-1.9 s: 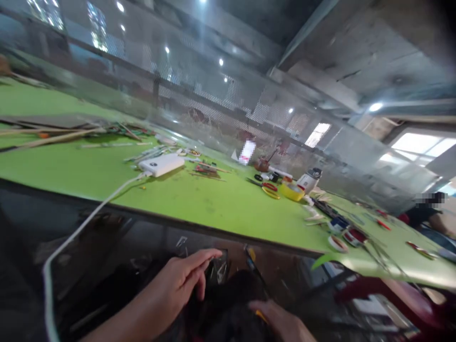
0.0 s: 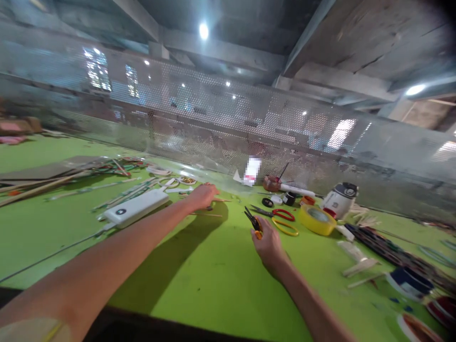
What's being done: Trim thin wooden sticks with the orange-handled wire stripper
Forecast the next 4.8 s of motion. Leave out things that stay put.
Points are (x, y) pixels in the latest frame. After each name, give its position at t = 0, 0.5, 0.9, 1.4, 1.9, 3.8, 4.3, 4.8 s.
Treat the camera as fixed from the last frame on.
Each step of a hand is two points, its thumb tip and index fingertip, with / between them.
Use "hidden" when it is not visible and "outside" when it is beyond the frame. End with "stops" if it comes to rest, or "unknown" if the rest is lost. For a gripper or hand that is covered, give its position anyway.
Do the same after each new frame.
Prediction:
thin wooden stick: (207, 215) (207, 215) (207, 215) (207, 215) (207, 215) (207, 215) (207, 215) (199, 220)
left hand: (220, 200)/(221, 194) (222, 218)/(223, 210) (222, 227)/(223, 223) (111, 254)/(126, 232) outside unknown
right hand: (254, 231)/(253, 217) (254, 230)/(253, 220) (254, 231)/(254, 222) (253, 235)/(253, 223) (249, 236)/(251, 224) (253, 239)/(249, 223) (246, 235)/(249, 224) (255, 226)/(258, 219)

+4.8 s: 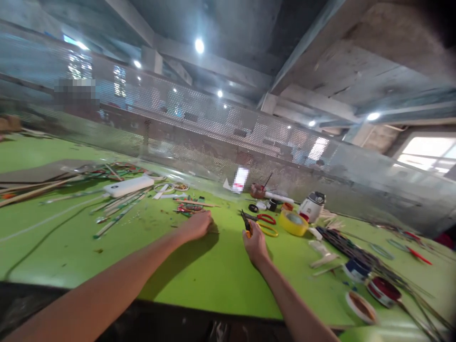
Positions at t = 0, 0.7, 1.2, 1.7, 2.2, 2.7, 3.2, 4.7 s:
thin wooden stick: (189, 232) (184, 230) (179, 217) (180, 229) (177, 226) (180, 227) (187, 225) (192, 227)
left hand: (215, 228)/(216, 222) (220, 235)/(221, 229) (216, 220)/(215, 216) (212, 229)/(209, 230) (212, 226)/(213, 232) (214, 230)/(215, 233) (227, 226)/(224, 224) (225, 236)/(222, 234)

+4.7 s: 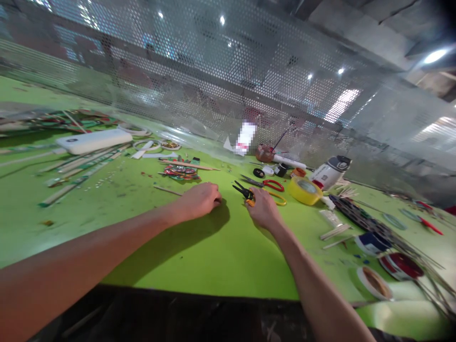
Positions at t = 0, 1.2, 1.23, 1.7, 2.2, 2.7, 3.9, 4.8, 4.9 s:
orange-handled wire stripper: (249, 196) (236, 204) (235, 205) (239, 206) (237, 208) (238, 209) stops
left hand: (221, 204)/(217, 202) (212, 194)/(213, 194) (212, 194)/(212, 195) (212, 193)/(211, 191) (213, 196)/(214, 195) (214, 197)/(216, 193) (215, 200)/(216, 196) (212, 201)/(212, 197) (213, 202)/(212, 197)
right hand: (248, 203)/(249, 190) (237, 211)/(233, 198) (237, 211)/(232, 198) (245, 214)/(236, 194) (244, 217)/(233, 197) (247, 217)/(236, 197) (247, 218)/(236, 201) (248, 215)/(234, 198) (249, 213)/(235, 198)

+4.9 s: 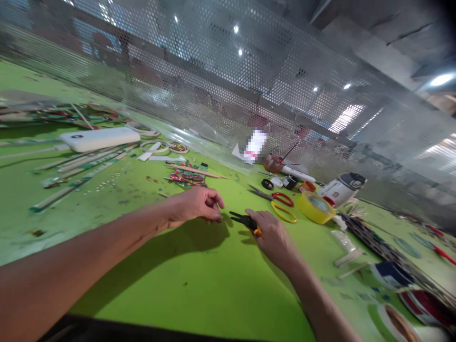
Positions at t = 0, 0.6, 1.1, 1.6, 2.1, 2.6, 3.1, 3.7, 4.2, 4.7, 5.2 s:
orange-handled wire stripper: (252, 224) (249, 228) (249, 229) (248, 229) (246, 226) (243, 228) (246, 225) (247, 226) (246, 227) (318, 296) outside
thin wooden stick: (190, 206) (190, 206) (190, 207) (190, 207) (189, 205) (188, 207) (186, 205) (185, 204) (178, 211) (166, 233) outside
left hand: (225, 218)/(222, 210) (226, 220)/(224, 210) (225, 220)/(224, 211) (227, 220)/(225, 211) (229, 212)/(216, 225) (228, 220)/(214, 228) (227, 219)/(215, 228) (224, 200)/(216, 214) (216, 218)/(212, 225) (238, 242)/(237, 251) unknown
right hand: (260, 230)/(246, 212) (249, 232)/(245, 223) (257, 236)/(245, 223) (258, 237)/(245, 222) (256, 234)/(245, 217) (254, 233)/(246, 217) (257, 229)/(247, 217) (256, 232)/(249, 229) (253, 232)/(249, 233) (327, 308)/(303, 286) unknown

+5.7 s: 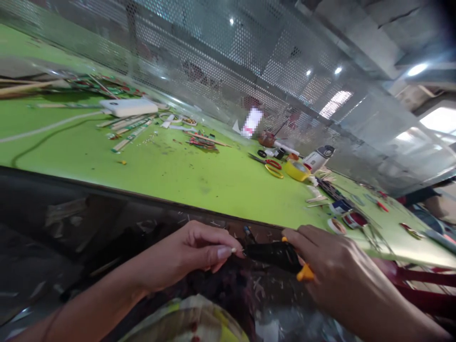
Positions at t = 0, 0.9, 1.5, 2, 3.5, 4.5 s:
orange-handled wire stripper: (289, 257) (281, 255) (280, 255) (278, 254) (275, 253) (270, 249)
left hand: (232, 253)/(243, 260) (230, 249)/(226, 271) (228, 250)/(233, 264) (227, 249)/(235, 260) (225, 250)/(234, 262) (228, 245)/(225, 264)
right hand: (315, 265)/(286, 246) (305, 261)/(277, 244) (306, 262)/(275, 242) (308, 260)/(276, 241) (306, 259)/(286, 260) (297, 250)/(282, 254)

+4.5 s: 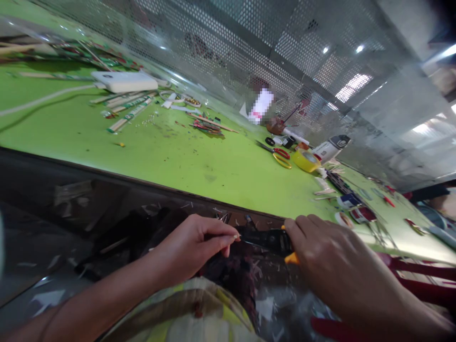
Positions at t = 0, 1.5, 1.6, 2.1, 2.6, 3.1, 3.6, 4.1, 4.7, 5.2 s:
orange-handled wire stripper: (281, 243) (275, 240) (275, 240) (273, 239) (270, 243) (269, 243) (270, 244) (282, 229) (275, 234) (274, 227)
thin wooden stick: (232, 237) (189, 236) (189, 235) (191, 237) (184, 242) (184, 242) (183, 245) (204, 234) (204, 254) (207, 249)
left hand: (236, 238)/(232, 256) (231, 232)/(233, 239) (231, 233)/(234, 240) (228, 235)/(233, 238) (221, 235)/(224, 242) (224, 238)/(231, 237) (220, 238)/(221, 250) (203, 247)/(207, 253) (240, 213)/(244, 231) (241, 217)/(234, 238)
right hand: (311, 247)/(294, 250) (297, 245)/(279, 244) (297, 245)/(279, 245) (296, 246)/(279, 243) (290, 249)/(276, 249) (289, 248)/(275, 247) (291, 250)/(275, 249) (293, 236)/(283, 236) (292, 238)/(275, 232) (292, 226)/(276, 211)

